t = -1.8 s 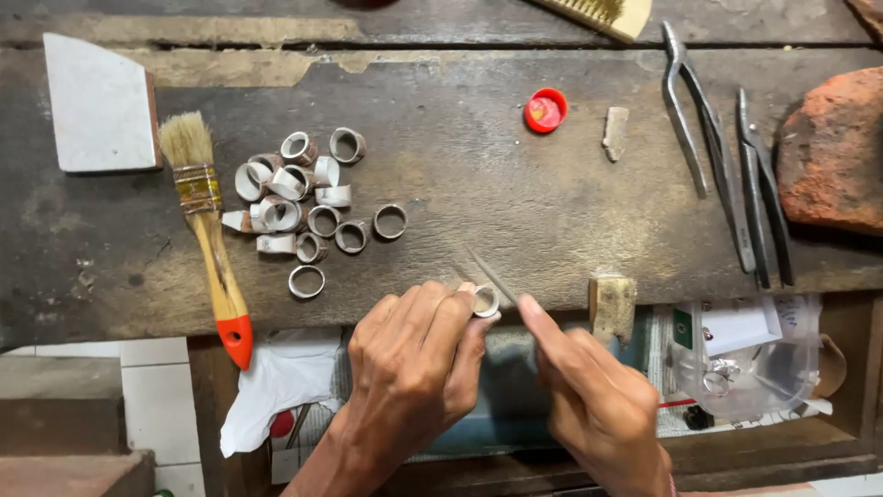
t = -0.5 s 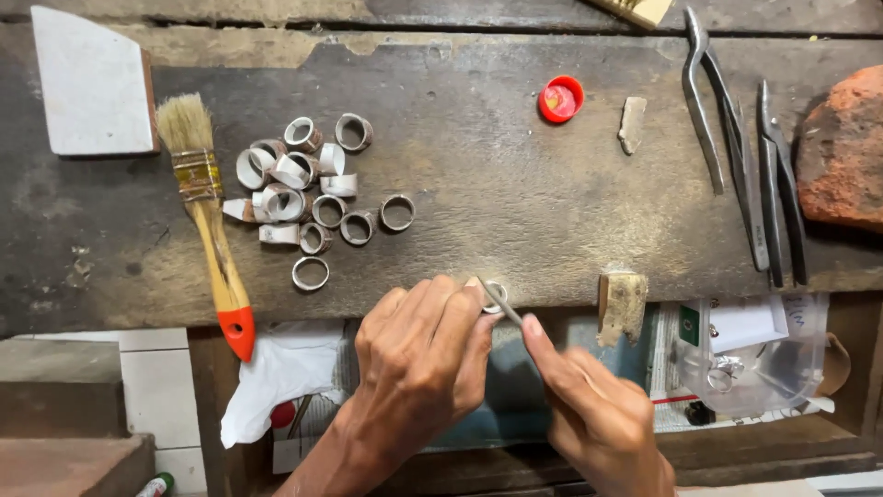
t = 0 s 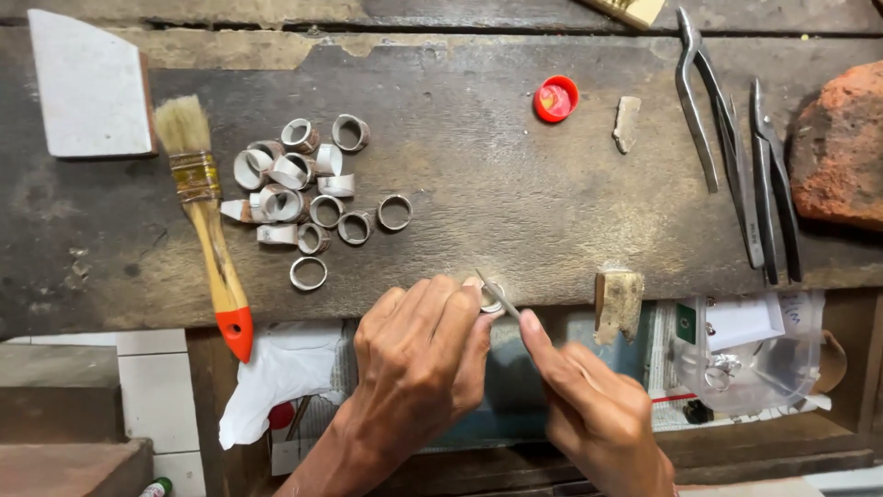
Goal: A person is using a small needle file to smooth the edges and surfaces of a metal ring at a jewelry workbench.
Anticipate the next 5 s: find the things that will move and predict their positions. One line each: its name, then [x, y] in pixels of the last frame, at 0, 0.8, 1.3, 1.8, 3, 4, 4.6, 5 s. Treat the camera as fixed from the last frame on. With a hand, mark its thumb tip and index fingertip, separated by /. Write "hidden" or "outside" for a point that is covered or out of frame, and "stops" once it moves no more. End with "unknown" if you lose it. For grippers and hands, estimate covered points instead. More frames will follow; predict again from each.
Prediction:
small needle file: [502, 300] [513, 308] [483, 268] [482, 268] [496, 293] [492, 291] [483, 270] [508, 283]
right hand: [553, 365]/[528, 325] [570, 381]/[550, 331] [533, 341]/[519, 296] [532, 340]/[520, 297] [546, 356]/[524, 314] [546, 352]/[523, 312] [542, 337]/[516, 298] [556, 351]/[543, 306]

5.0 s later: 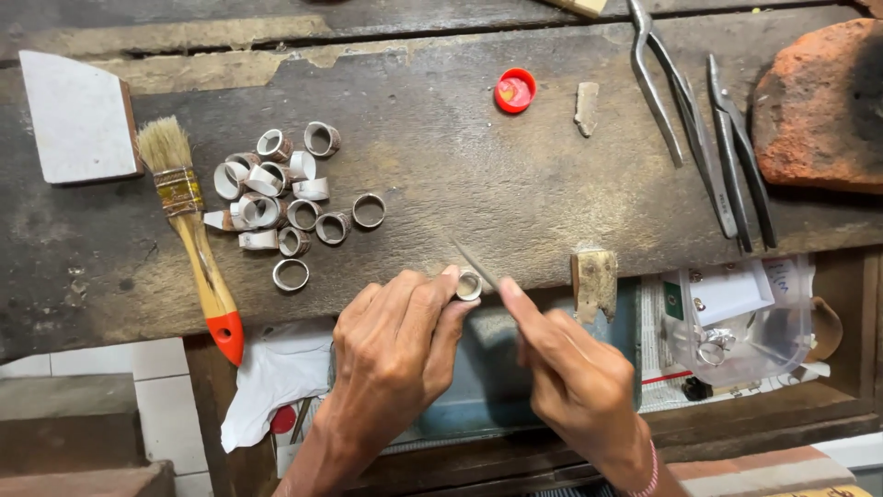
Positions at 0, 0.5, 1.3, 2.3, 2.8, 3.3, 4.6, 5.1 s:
small needle file: [479, 269] [475, 263] [485, 295] [454, 256] [453, 253] [458, 258] [473, 280] [470, 270]
right hand: [531, 331]/[513, 288] [531, 326]/[512, 285] [536, 353]/[514, 314] [512, 319]/[492, 278] [513, 320]/[490, 276] [513, 323]/[494, 281] [529, 339]/[501, 300] [522, 330]/[497, 292]

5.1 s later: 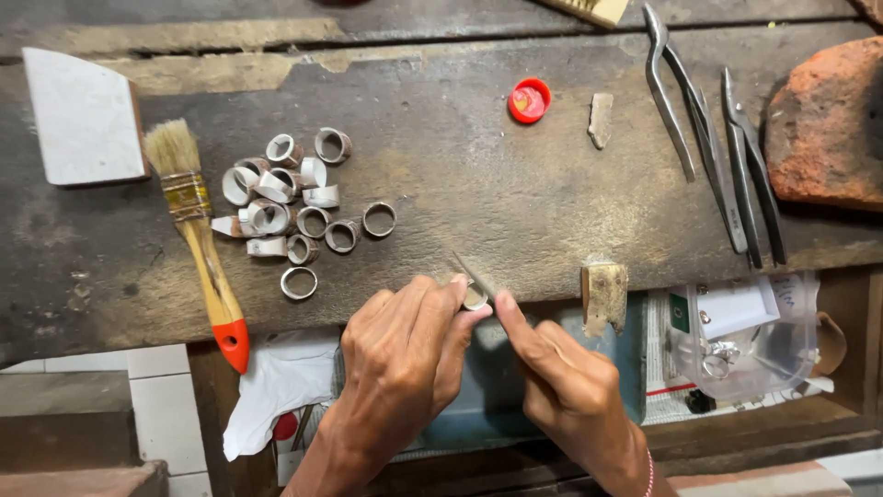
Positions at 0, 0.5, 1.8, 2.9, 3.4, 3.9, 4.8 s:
small needle file: [477, 279] [469, 275] [495, 307] [470, 271] [485, 295] [478, 284] [509, 300]
right hand: [529, 340]/[504, 302] [527, 335]/[500, 297] [541, 363]/[523, 324] [524, 337]/[507, 293] [535, 354]/[514, 315] [529, 347]/[505, 309] [547, 367]/[542, 323]

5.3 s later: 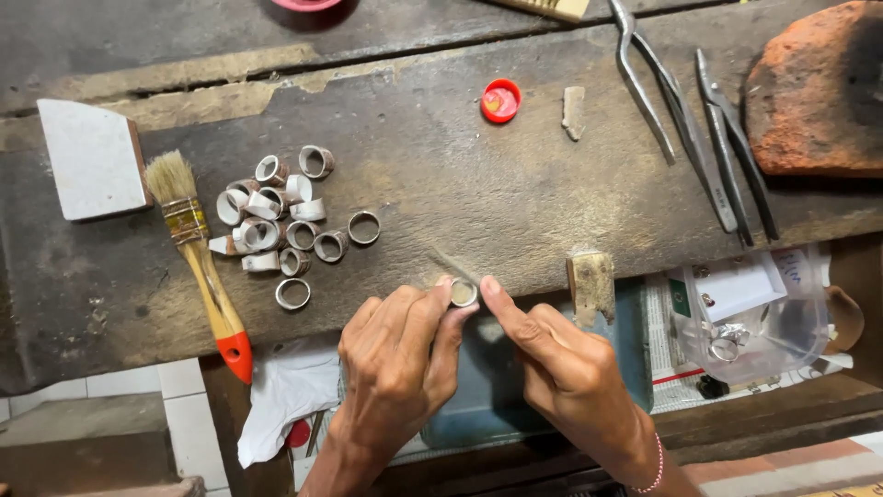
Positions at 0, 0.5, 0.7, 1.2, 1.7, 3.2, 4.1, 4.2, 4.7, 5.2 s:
silver metal ring: [462, 293] [468, 289] [467, 292] [463, 289] [468, 301] [520, 341] [517, 338] [517, 339] [513, 340] [508, 337]
small needle file: [459, 269] [495, 294] [487, 301] [470, 282] [509, 288] [555, 323] [536, 329] [533, 330] [525, 331] [526, 326]
left hand: [461, 305]/[451, 287] [468, 305]/[455, 276] [474, 306]/[454, 283] [467, 302]/[451, 284] [477, 316]/[457, 293] [519, 366]/[521, 318] [520, 369]/[513, 315] [519, 368]/[516, 315] [515, 366]/[513, 323] [504, 361]/[500, 311]
right hand: [515, 333]/[491, 290] [544, 356]/[530, 312] [540, 358]/[520, 314] [532, 341]/[501, 300] [541, 344]/[537, 296] [539, 360]/[542, 345] [531, 358]/[534, 343] [529, 359]/[533, 343] [529, 360]/[530, 345] [530, 354]/[527, 334]

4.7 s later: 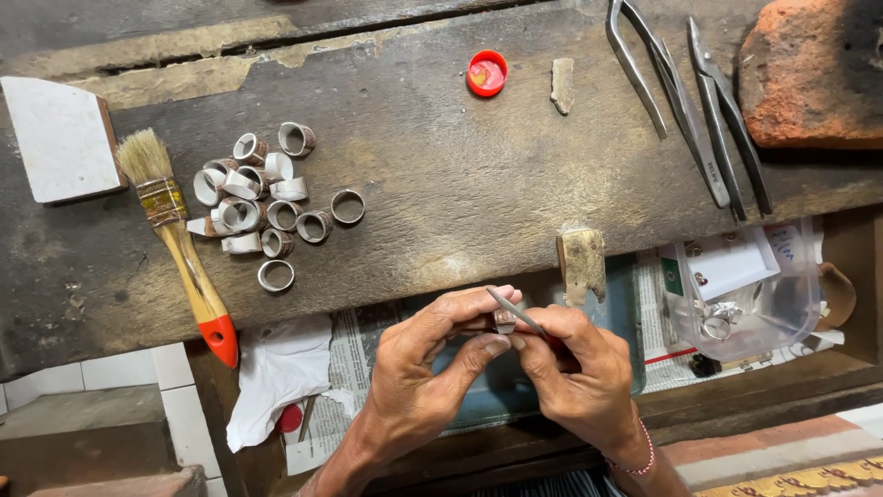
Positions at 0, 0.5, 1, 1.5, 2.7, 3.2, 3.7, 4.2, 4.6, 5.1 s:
silver metal ring: [504, 319] [498, 316] [497, 312] [497, 312] [497, 319] [486, 314] [479, 312] [445, 274] stops
small needle file: [516, 311] [517, 305] [536, 296] [532, 298] [523, 302] [515, 301] [510, 289] [478, 256] [472, 267] [470, 283]
left hand: [504, 344]/[502, 300] [494, 340]/[490, 289] [491, 337]/[486, 279] [491, 338]/[489, 280] [495, 337]/[496, 302] [487, 343]/[486, 289] [487, 339]/[482, 288] [463, 286]/[435, 246] [454, 285]/[429, 258] [459, 285]/[436, 259]
right hand: [521, 340]/[521, 324] [521, 333]/[518, 314] [534, 328]/[527, 309] [534, 329]/[525, 309] [530, 329]/[521, 308] [524, 331]/[521, 306] [524, 330]/[523, 297] [512, 323]/[504, 275] [512, 333]/[500, 284] [519, 331]/[497, 293]

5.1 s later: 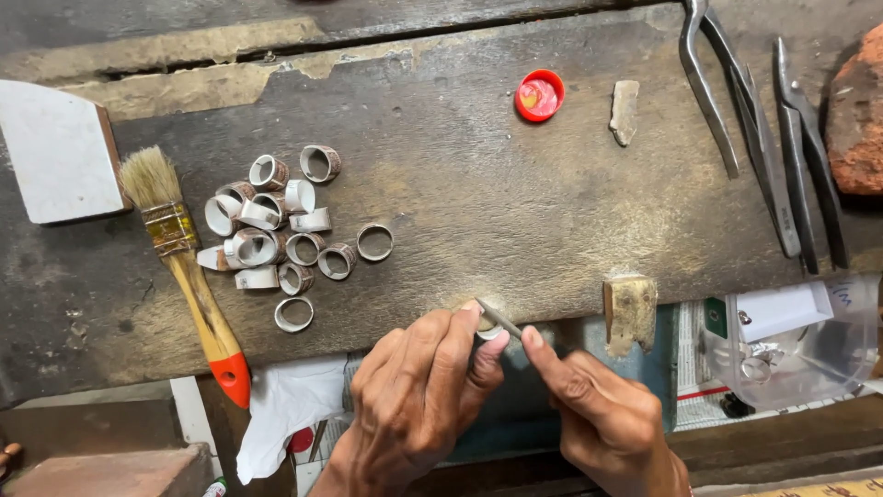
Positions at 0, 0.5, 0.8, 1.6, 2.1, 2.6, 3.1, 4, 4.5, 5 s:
small needle file: [502, 320] [492, 315] [484, 303] [478, 295] [508, 318] [492, 294] [467, 287] [475, 298] [469, 290] [465, 295]
right hand: [553, 376]/[534, 337] [559, 380]/[527, 339] [551, 368]/[519, 330] [545, 364]/[519, 321] [569, 387]/[548, 344] [558, 370]/[536, 323] [544, 353]/[516, 313] [557, 359]/[510, 326] [556, 352]/[506, 319] [547, 352]/[503, 325]

